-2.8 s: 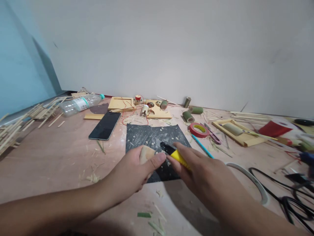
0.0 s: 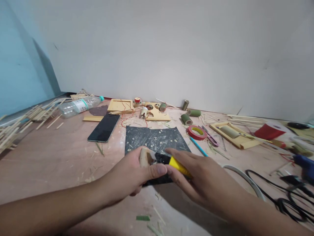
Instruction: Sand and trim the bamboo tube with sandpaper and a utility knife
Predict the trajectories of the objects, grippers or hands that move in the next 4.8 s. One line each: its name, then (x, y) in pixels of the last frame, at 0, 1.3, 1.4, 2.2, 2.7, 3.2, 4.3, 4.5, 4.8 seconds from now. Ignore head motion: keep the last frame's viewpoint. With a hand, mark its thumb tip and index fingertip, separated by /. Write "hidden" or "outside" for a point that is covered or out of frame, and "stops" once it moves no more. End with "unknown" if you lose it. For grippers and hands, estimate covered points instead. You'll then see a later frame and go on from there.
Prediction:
pale bamboo tube: (146, 157) (146, 158) (145, 159) (146, 159) (145, 157) (146, 158) (155, 167) (158, 171) (154, 166)
yellow and black utility knife: (176, 165) (174, 170) (173, 170) (174, 171) (172, 160) (173, 169) (183, 138) (186, 136) (188, 140)
left hand: (168, 165)/(150, 164) (170, 167)/(153, 166) (169, 165)/(152, 167) (169, 168)/(154, 167) (165, 154)/(151, 167) (168, 166)/(152, 165) (169, 173)/(164, 177) (170, 180)/(167, 177) (162, 176)/(165, 169)
right hand: (168, 166)/(164, 154) (166, 171)/(158, 154) (166, 171)/(159, 153) (166, 171)/(158, 156) (168, 164)/(167, 147) (166, 170)/(159, 154) (182, 142)/(177, 127) (188, 139)/(179, 125) (181, 140)/(177, 125)

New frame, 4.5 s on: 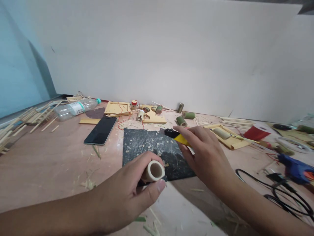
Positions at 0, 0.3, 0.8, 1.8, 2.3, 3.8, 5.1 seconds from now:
pale bamboo tube: (154, 172) (150, 168) (144, 160) (141, 158) (140, 158) (144, 159) (135, 181)
yellow and black utility knife: (180, 138) (182, 142) (175, 179) (166, 189) (165, 188) (179, 175) (174, 190)
black sandpaper sheet: (154, 150) (154, 150) (154, 150) (154, 150) (154, 150) (149, 147) (147, 152)
left hand: (165, 181)/(162, 177) (158, 177)/(160, 170) (157, 156)/(153, 164) (156, 155)/(149, 162) (155, 155)/(149, 164) (159, 158)/(155, 161) (144, 182)/(149, 178)
right hand: (182, 141)/(174, 128) (175, 142)/(172, 128) (163, 155)/(164, 172) (154, 163)/(148, 166) (153, 162)/(155, 186) (166, 146)/(163, 163) (166, 198)/(158, 181)

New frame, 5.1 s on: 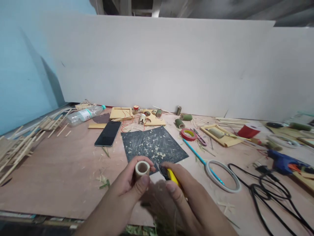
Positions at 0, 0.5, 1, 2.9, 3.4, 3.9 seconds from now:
pale bamboo tube: (142, 171) (128, 185) (130, 187) (131, 181) (132, 180) (133, 178)
yellow and black utility knife: (172, 177) (154, 200) (156, 205) hidden (151, 205) (152, 206)
left hand: (150, 170)/(153, 170) (144, 202)/(139, 179) (151, 205)/(139, 182) (140, 179)/(137, 171) (141, 178)/(138, 171) (143, 175)/(138, 171)
right hand: (167, 182)/(160, 171) (148, 205)/(145, 191) (150, 211)/(145, 181) unknown

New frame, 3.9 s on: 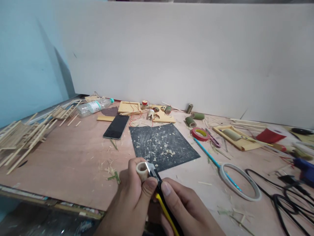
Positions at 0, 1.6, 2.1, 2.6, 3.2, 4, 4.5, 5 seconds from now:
pale bamboo tube: (142, 172) (142, 176) (142, 175) (144, 177) (151, 184) (148, 183) (145, 179) (145, 183)
yellow and black utility knife: (164, 203) hidden hidden (174, 206) (182, 186) (191, 177) (172, 185) (173, 189)
left hand: (153, 170)/(147, 165) (151, 174)/(147, 171) (155, 173)/(146, 170) (154, 175)/(149, 168) (165, 183)/(163, 181) (168, 192)/(160, 177) (167, 183)/(158, 171) (167, 182)/(157, 182)

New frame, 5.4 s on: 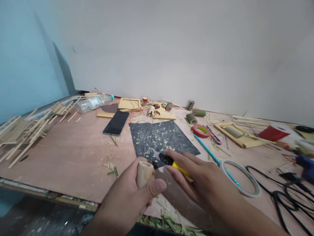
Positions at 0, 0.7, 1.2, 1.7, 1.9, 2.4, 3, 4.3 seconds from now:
yellow and black utility knife: (177, 167) (170, 183) (174, 176) (173, 185) (172, 185) (176, 169) (174, 166) (169, 192)
left hand: (167, 175)/(155, 179) (166, 176)/(153, 180) (168, 183)/(153, 179) (170, 184)/(154, 172) (168, 181)/(153, 177) (167, 180)/(152, 177) (161, 168)/(150, 177) (157, 173)/(150, 165)
right hand: (172, 165)/(166, 153) (171, 186)/(159, 168) (173, 179)/(161, 160) (169, 189)/(157, 168) (171, 189)/(158, 168) (174, 172)/(165, 154) (174, 171)/(167, 153) (163, 202)/(164, 217)

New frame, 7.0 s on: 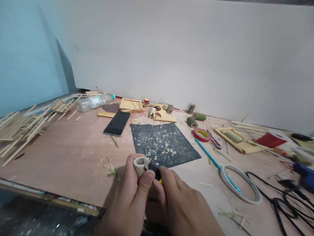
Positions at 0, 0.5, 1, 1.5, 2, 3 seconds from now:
pale bamboo tube: (141, 167) (143, 170) (142, 169) (163, 158) (165, 154) (163, 156)
yellow and black utility knife: (157, 175) (163, 182) (170, 191) (178, 201) (183, 193) (181, 195)
left hand: (149, 167)/(146, 162) (158, 171)/(155, 174) (158, 167)/(154, 166) (181, 157)/(171, 163) (180, 158)/(172, 158) (177, 158)/(171, 160)

